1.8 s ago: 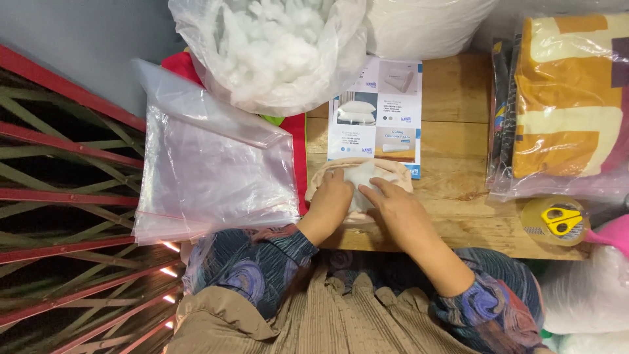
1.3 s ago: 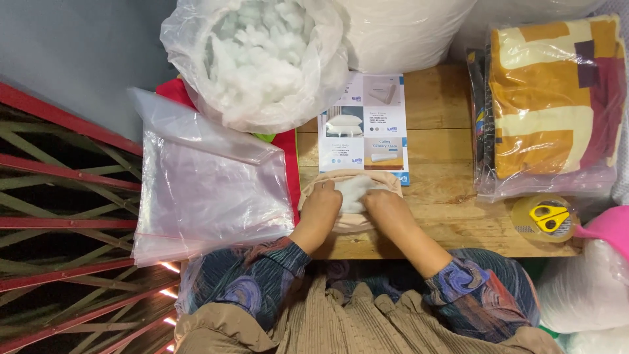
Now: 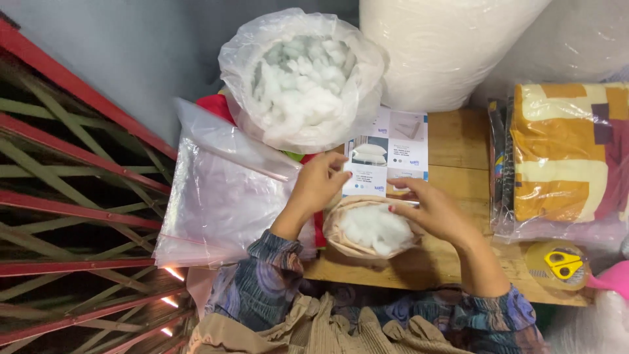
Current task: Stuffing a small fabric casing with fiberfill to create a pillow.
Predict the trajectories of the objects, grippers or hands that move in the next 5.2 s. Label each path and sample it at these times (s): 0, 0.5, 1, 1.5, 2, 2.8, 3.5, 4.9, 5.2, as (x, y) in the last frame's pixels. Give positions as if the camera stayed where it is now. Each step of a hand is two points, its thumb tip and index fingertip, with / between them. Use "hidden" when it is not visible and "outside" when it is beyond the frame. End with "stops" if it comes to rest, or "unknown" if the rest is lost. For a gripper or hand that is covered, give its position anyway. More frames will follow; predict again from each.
clump of white fiberfill: hidden (305, 108) (356, 127) (404, 219) (397, 235) (390, 240) (384, 241) (381, 238) (372, 239)
left hand: (349, 177)/(347, 161) (293, 127)/(295, 113) (324, 144)/(324, 133) (367, 219)/(373, 211) (379, 245)/(385, 237) (374, 242)/(377, 236) (371, 246)/(371, 235) (361, 248)/(367, 238) (350, 247)/(358, 241)
right hand: (393, 210)/(394, 184) (320, 111)/(317, 103) (388, 132)/(387, 125) (471, 205)/(473, 199) (418, 233)/(411, 223) (396, 260)/(392, 225) (401, 248)/(396, 229) (390, 268)/(378, 221) (390, 243)/(383, 240)

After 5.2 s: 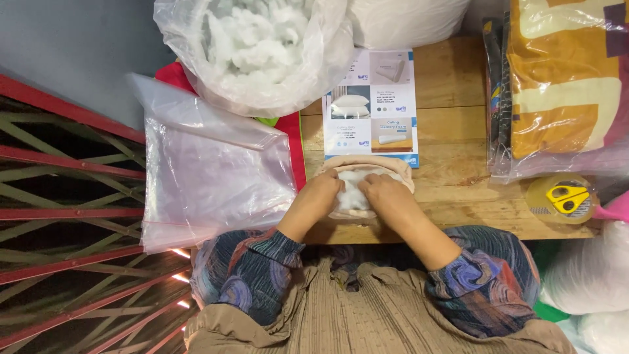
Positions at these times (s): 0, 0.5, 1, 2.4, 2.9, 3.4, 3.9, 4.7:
left hand: (332, 201)/(339, 194) (358, 203)/(350, 160) (337, 200)/(351, 187) (349, 206)/(355, 176) (339, 188)/(343, 176) (364, 204)/(358, 173) (350, 200)/(350, 173) (344, 186)/(346, 185)
right hand: (372, 192)/(365, 189) (374, 196)/(361, 174) (355, 201)/(360, 163) (370, 188)/(361, 171) (365, 213)/(353, 177) (377, 195)/(361, 167) (360, 198)/(355, 182) (351, 199)/(355, 173)

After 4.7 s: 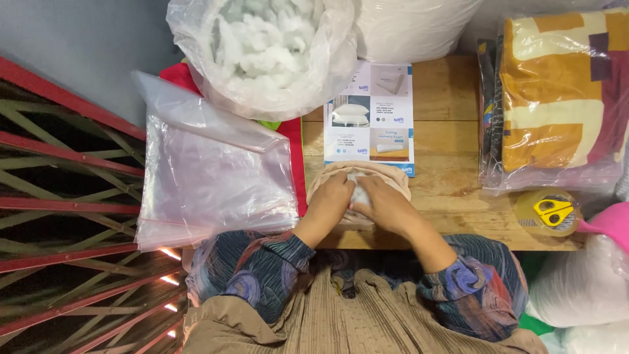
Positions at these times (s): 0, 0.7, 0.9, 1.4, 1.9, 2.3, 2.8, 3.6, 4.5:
left hand: (345, 192)/(347, 191) (346, 197)/(347, 183) (347, 198)/(347, 181) (341, 211)/(351, 166) (336, 183)/(340, 179) (346, 200)/(347, 175) (335, 190)/(341, 189) (344, 193)/(344, 184) (351, 206)/(350, 189)
right hand: (352, 205)/(357, 180) (367, 211)/(362, 172) (378, 195)/(378, 168) (375, 194)/(370, 158) (353, 202)/(354, 171) (364, 194)/(358, 183) (353, 200)/(359, 165) (367, 201)/(364, 182) (367, 181)/(363, 180)

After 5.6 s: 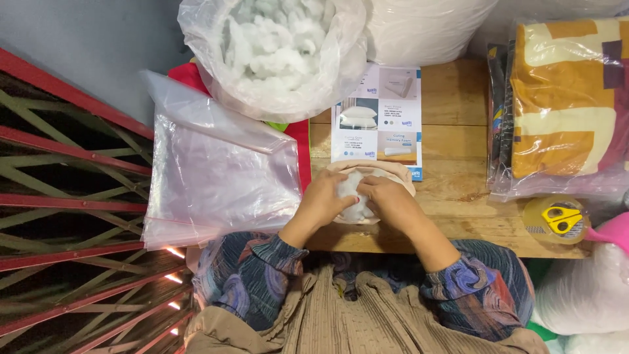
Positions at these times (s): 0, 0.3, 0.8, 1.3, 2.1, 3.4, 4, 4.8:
left hand: (353, 200)/(346, 179) (341, 196)/(342, 189) (341, 199)/(341, 189) (333, 190)/(336, 182) (346, 203)/(338, 179) (351, 206)/(357, 181) (351, 210)/(351, 175) (362, 211)/(358, 157)
right hand: (372, 203)/(363, 197) (380, 193)/(372, 188) (369, 199)/(363, 174) (355, 207)/(349, 190) (374, 198)/(364, 181) (376, 202)/(367, 187) (367, 212)/(359, 187) (375, 198)/(368, 185)

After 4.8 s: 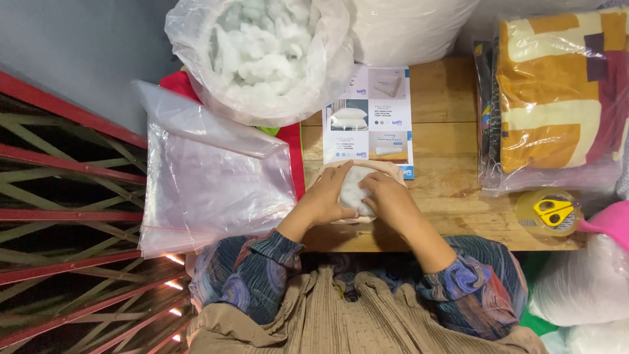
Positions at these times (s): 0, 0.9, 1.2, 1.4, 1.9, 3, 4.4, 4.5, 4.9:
clump of white fiberfill: (356, 191) (369, 202) (367, 197) (366, 198) (365, 199) (364, 200) (362, 198) stops
left hand: (355, 215)/(350, 163) (375, 214)/(375, 176) (356, 198)/(365, 183) (355, 198)/(365, 183) (366, 205)/(372, 177) (374, 221)/(377, 185) (363, 210)/(359, 196) (359, 211)/(360, 199) (353, 210)/(353, 195)
right hand: (369, 201)/(361, 190) (373, 196)/(373, 190) (383, 193)/(383, 189) (385, 214)/(377, 191) (382, 206)/(376, 190) (379, 199)/(376, 190) (377, 199)/(371, 186) (379, 206)/(374, 180) (370, 210)/(361, 191)

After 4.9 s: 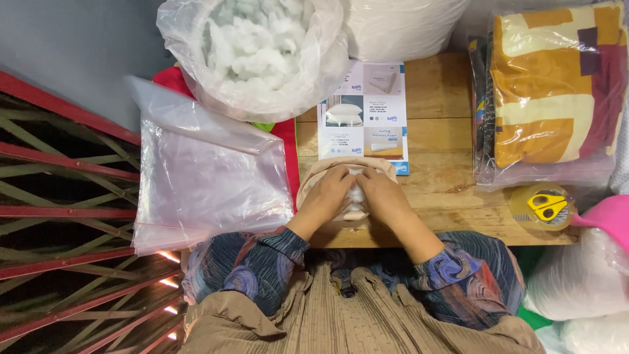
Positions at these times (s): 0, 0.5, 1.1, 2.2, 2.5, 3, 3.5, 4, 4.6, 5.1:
clump of white fiberfill: (355, 192) (358, 186) (349, 185) (342, 189) (340, 192) (334, 194) (334, 193) (333, 189) stops
left hand: (349, 202)/(349, 187) (344, 198)/(344, 186) (349, 202)/(346, 172) (326, 198)/(327, 190) (334, 197)/(335, 188) (322, 187)/(323, 178) (321, 192)/(324, 191) (312, 190)/(315, 183) (323, 193)/(323, 174) (319, 180)/(321, 173)
right hand: (366, 202)/(357, 183) (364, 209)/(358, 166) (362, 197)/(353, 174) (353, 200)/(344, 178) (342, 208)/(335, 173) (343, 199)/(334, 185) (330, 210)/(324, 187) (343, 201)/(335, 184) (339, 195)/(333, 180) (332, 197)/(327, 177)

